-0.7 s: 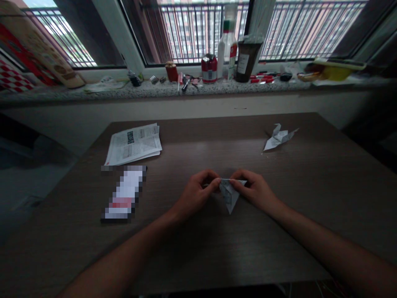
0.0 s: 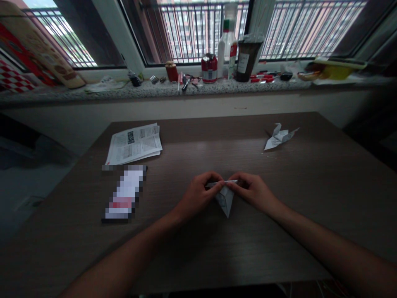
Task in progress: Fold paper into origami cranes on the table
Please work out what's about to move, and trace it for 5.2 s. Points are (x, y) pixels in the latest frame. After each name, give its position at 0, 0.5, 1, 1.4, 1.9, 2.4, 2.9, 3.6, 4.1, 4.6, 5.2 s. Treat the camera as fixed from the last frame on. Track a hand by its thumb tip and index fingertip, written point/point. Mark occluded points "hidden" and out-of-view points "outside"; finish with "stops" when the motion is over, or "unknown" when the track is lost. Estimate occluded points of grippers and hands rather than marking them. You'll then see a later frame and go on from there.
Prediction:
left hand: (225, 182)/(224, 185) (226, 184)/(224, 187) (224, 183)/(223, 186) (226, 184)/(224, 187) (226, 183)/(224, 188) (223, 181)/(220, 188) (218, 178)/(216, 184) (219, 191)/(223, 187) (218, 196)/(227, 184) (221, 200)/(229, 187) (222, 201)/(230, 188)
right hand: (227, 183)/(227, 186) (228, 184)/(228, 188) (230, 184)/(228, 190) (229, 184)/(228, 190) (229, 184)/(229, 187) (232, 181)/(233, 186) (234, 178)/(237, 186) (232, 180)/(231, 178) (227, 193)/(221, 182) (229, 195)/(222, 180) (232, 191)/(223, 182)

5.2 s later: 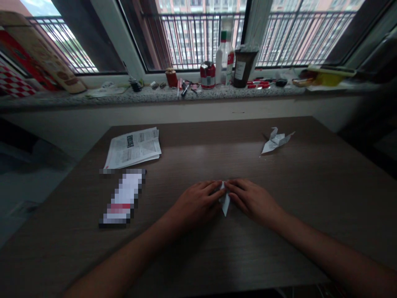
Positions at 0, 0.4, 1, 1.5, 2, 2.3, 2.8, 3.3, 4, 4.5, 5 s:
left hand: (220, 205)/(229, 191) (220, 208)/(229, 194) (220, 207)/(228, 193) (219, 204)/(225, 193) (218, 201)/(224, 185) (221, 199)/(222, 178) (220, 194)/(221, 185) (213, 194)/(219, 183) (213, 194)/(219, 182) (214, 195)/(224, 189) (214, 195)/(223, 190)
right hand: (231, 194)/(222, 185) (234, 190)/(226, 184) (237, 186)/(230, 185) (235, 189)/(230, 183) (234, 189)/(232, 183) (233, 188)/(229, 184) (233, 189)/(224, 180) (233, 190)/(224, 181) (235, 193)/(232, 190) (235, 209)/(229, 198) (236, 204)/(232, 203)

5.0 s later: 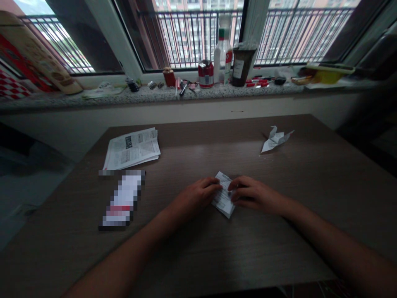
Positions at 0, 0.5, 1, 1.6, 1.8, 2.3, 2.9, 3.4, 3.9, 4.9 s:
partly folded newsprint origami piece: (224, 195) (225, 195) (226, 195) (223, 192) (223, 187) (219, 177) (226, 185) (223, 186) (224, 188) (225, 193)
left hand: (215, 195)/(223, 190) (216, 198)/(222, 191) (216, 196)/(223, 188) (213, 182)/(217, 183) (212, 181)/(216, 179) (213, 167)/(213, 155) (212, 175)/(210, 172) (213, 180)/(213, 178) (215, 181)/(217, 180) (212, 189)/(218, 185)
right hand: (236, 204)/(232, 203) (233, 200)/(229, 194) (233, 189)/(224, 184) (228, 183)/(224, 182) (226, 179)/(224, 177) (224, 180)/(221, 167) (228, 180)/(223, 168) (229, 181)/(225, 172) (230, 181)/(227, 179) (229, 185)/(229, 183)

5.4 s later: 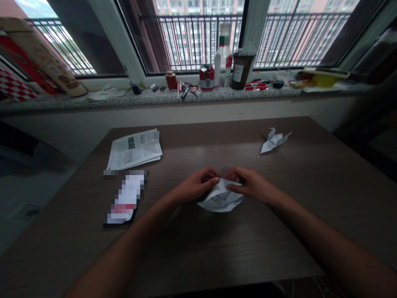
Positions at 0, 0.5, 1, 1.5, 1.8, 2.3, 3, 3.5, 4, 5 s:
partly folded newsprint origami piece: (221, 197) (221, 196) (220, 195) (220, 203) (219, 205) (219, 203) (227, 201) (232, 203) (234, 191) (229, 197)
left hand: (220, 181)/(221, 181) (219, 181)/(216, 186) (216, 179)/(214, 183) (222, 184)/(219, 187) (222, 185)/(221, 188) (220, 185)/(219, 188) (222, 192)/(224, 186) (225, 188)/(225, 185) (214, 176)/(217, 177) (209, 172)/(213, 171)
right hand: (228, 187)/(228, 183) (230, 184)/(230, 177) (233, 178)/(234, 182) (230, 182)/(231, 186) (231, 182)/(231, 187) (234, 180)/(232, 188) (233, 181)/(234, 190) (229, 192)/(229, 191) (234, 182)/(235, 181) (229, 190)/(229, 192)

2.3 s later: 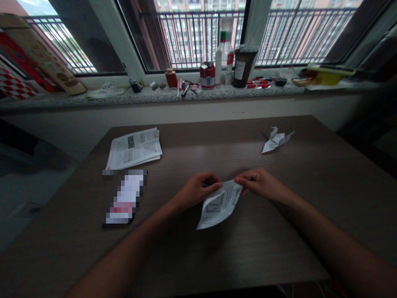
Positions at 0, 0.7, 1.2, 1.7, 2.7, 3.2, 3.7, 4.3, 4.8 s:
partly folded newsprint origami piece: (220, 204) (228, 201) (233, 204) (234, 191) (230, 198) (231, 197) (230, 197) (230, 201) (234, 203)
left hand: (221, 185)/(220, 188) (222, 193)/(225, 186) (225, 189)/(226, 186) (214, 177)/(218, 177) (209, 172)/(213, 171) (215, 174)/(214, 174) (212, 169)/(213, 174) (219, 180)/(217, 181) (215, 183)/(217, 186)
right hand: (234, 181)/(233, 189) (234, 181)/(235, 190) (229, 192)/(229, 192) (235, 182)/(236, 181) (230, 191)/(229, 192) (230, 189)/(231, 192) (230, 191)/(229, 192) (230, 192)/(230, 194) (232, 190)/(231, 196)

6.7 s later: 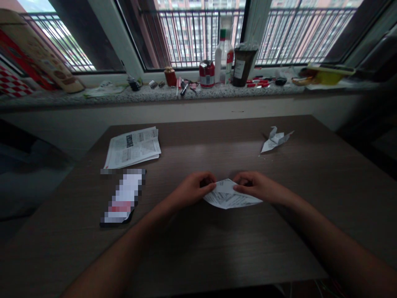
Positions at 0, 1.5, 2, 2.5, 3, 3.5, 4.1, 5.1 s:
partly folded newsprint origami piece: (228, 195) (224, 206) (225, 194) (226, 181) (230, 189) (226, 185) (226, 187) (233, 195)
left hand: (218, 186)/(217, 188) (219, 189)/(217, 190) (215, 183)/(213, 183) (213, 179)/(210, 180) (216, 177)/(213, 164) (210, 179)/(211, 178) (212, 183)/(219, 180) (219, 188)/(223, 182)
right hand: (234, 189)/(233, 189) (235, 184)/(239, 191) (235, 171)/(235, 177) (231, 182)/(228, 180) (234, 179)/(229, 181) (230, 181)/(226, 178) (235, 178)/(227, 176) (231, 185)/(230, 188)

